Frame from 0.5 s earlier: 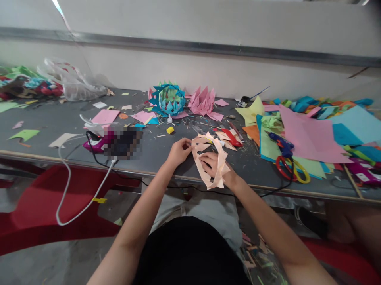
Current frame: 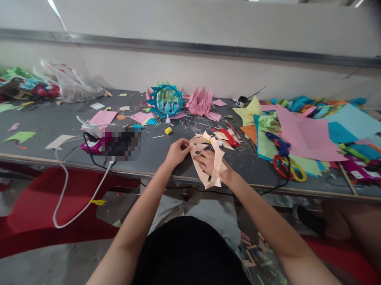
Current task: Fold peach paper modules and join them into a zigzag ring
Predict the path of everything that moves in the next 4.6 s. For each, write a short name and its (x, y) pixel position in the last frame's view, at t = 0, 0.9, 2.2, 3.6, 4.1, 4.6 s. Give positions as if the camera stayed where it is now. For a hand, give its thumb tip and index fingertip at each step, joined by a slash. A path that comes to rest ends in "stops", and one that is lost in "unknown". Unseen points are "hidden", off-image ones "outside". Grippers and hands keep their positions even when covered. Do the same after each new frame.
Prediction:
left hand: (190, 147)/(191, 145) (191, 147)/(191, 145) (192, 144)/(190, 142) (196, 155)/(192, 152) (193, 146)/(189, 143) (192, 146)/(191, 146)
right hand: (200, 161)/(193, 162) (200, 164)/(194, 158) (207, 154)/(206, 152) (199, 161)/(199, 161) (257, 140)/(255, 142) (277, 139)/(279, 145)

